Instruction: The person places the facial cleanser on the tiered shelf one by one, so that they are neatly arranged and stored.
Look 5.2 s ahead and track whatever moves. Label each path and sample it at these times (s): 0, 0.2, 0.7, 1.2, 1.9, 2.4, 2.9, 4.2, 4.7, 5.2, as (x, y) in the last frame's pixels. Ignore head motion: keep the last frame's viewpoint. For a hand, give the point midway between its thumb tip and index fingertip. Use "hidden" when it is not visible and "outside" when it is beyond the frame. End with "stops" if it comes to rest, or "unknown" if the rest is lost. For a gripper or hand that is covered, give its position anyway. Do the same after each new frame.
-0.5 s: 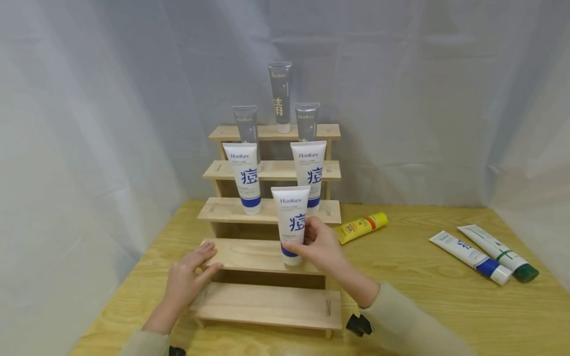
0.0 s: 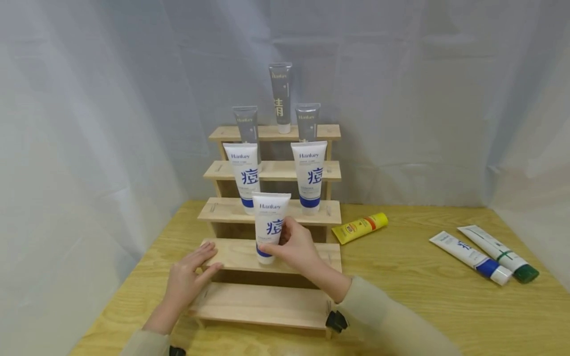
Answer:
white and blue cleanser tube: (269, 227) (259, 227) (246, 228) stops
right hand: (256, 233) (248, 233) (237, 235) (235, 235) (238, 235) (268, 236) (296, 240) (354, 242) (379, 243) (400, 245)

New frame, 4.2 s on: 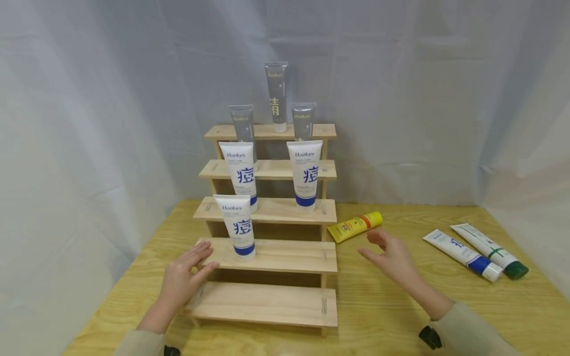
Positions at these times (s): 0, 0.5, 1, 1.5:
right hand: (350, 240) (374, 241) (394, 244) (417, 245)

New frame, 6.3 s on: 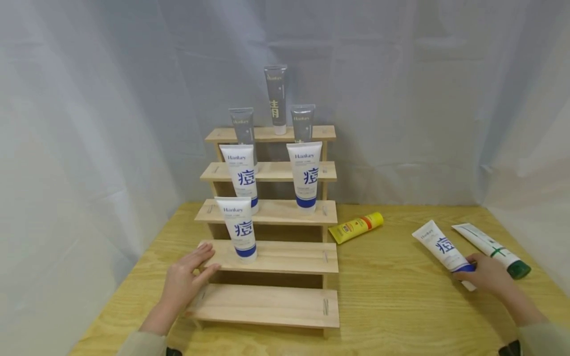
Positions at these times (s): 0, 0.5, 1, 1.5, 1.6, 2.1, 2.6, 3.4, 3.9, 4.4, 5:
white and blue cleanser tube: hidden hidden (409, 247) (394, 245) (392, 244) (382, 239) (369, 234) (338, 226) (318, 225) (309, 225) (306, 228)

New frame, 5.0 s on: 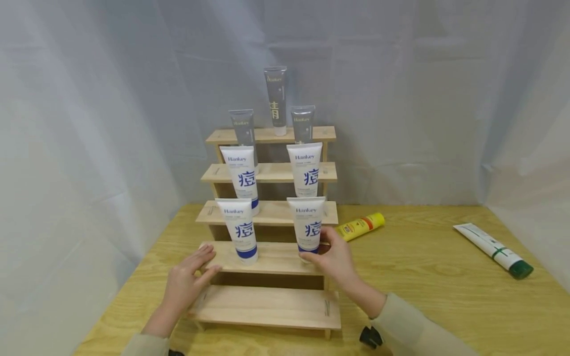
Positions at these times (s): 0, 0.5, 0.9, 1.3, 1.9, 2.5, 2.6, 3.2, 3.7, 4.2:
right hand: (295, 240) (295, 240) (297, 240) (304, 240) (333, 240) (351, 238) (352, 237) (360, 229) (365, 219) (355, 218)

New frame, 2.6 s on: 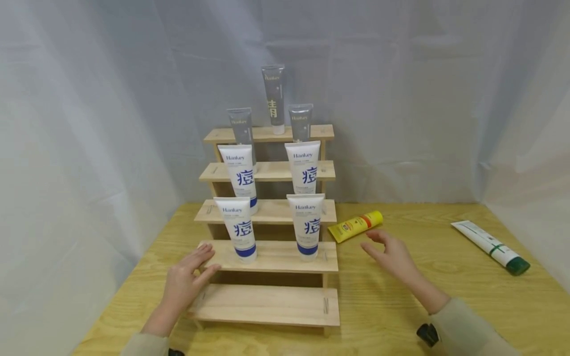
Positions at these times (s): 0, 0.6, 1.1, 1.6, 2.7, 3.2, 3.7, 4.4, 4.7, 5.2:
yellow cleanser tube: (355, 225) (355, 225) (355, 225) (355, 226) (358, 227) (361, 231) (360, 232) (364, 227) (366, 224) (369, 227)
right hand: (350, 235) (358, 227) (364, 218) (354, 216) (355, 229) (354, 231) (348, 235) unknown

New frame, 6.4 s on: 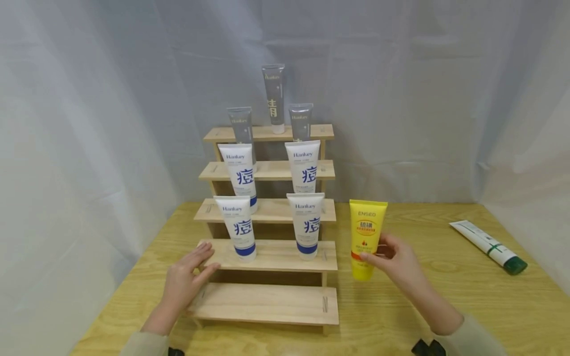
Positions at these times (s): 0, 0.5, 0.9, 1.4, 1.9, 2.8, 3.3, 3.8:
yellow cleanser tube: (365, 238) (354, 249) (336, 260) (314, 268) (288, 268) (233, 280) stops
right hand: (351, 243) (338, 253) (323, 263) (302, 270) (278, 270) (228, 282) stops

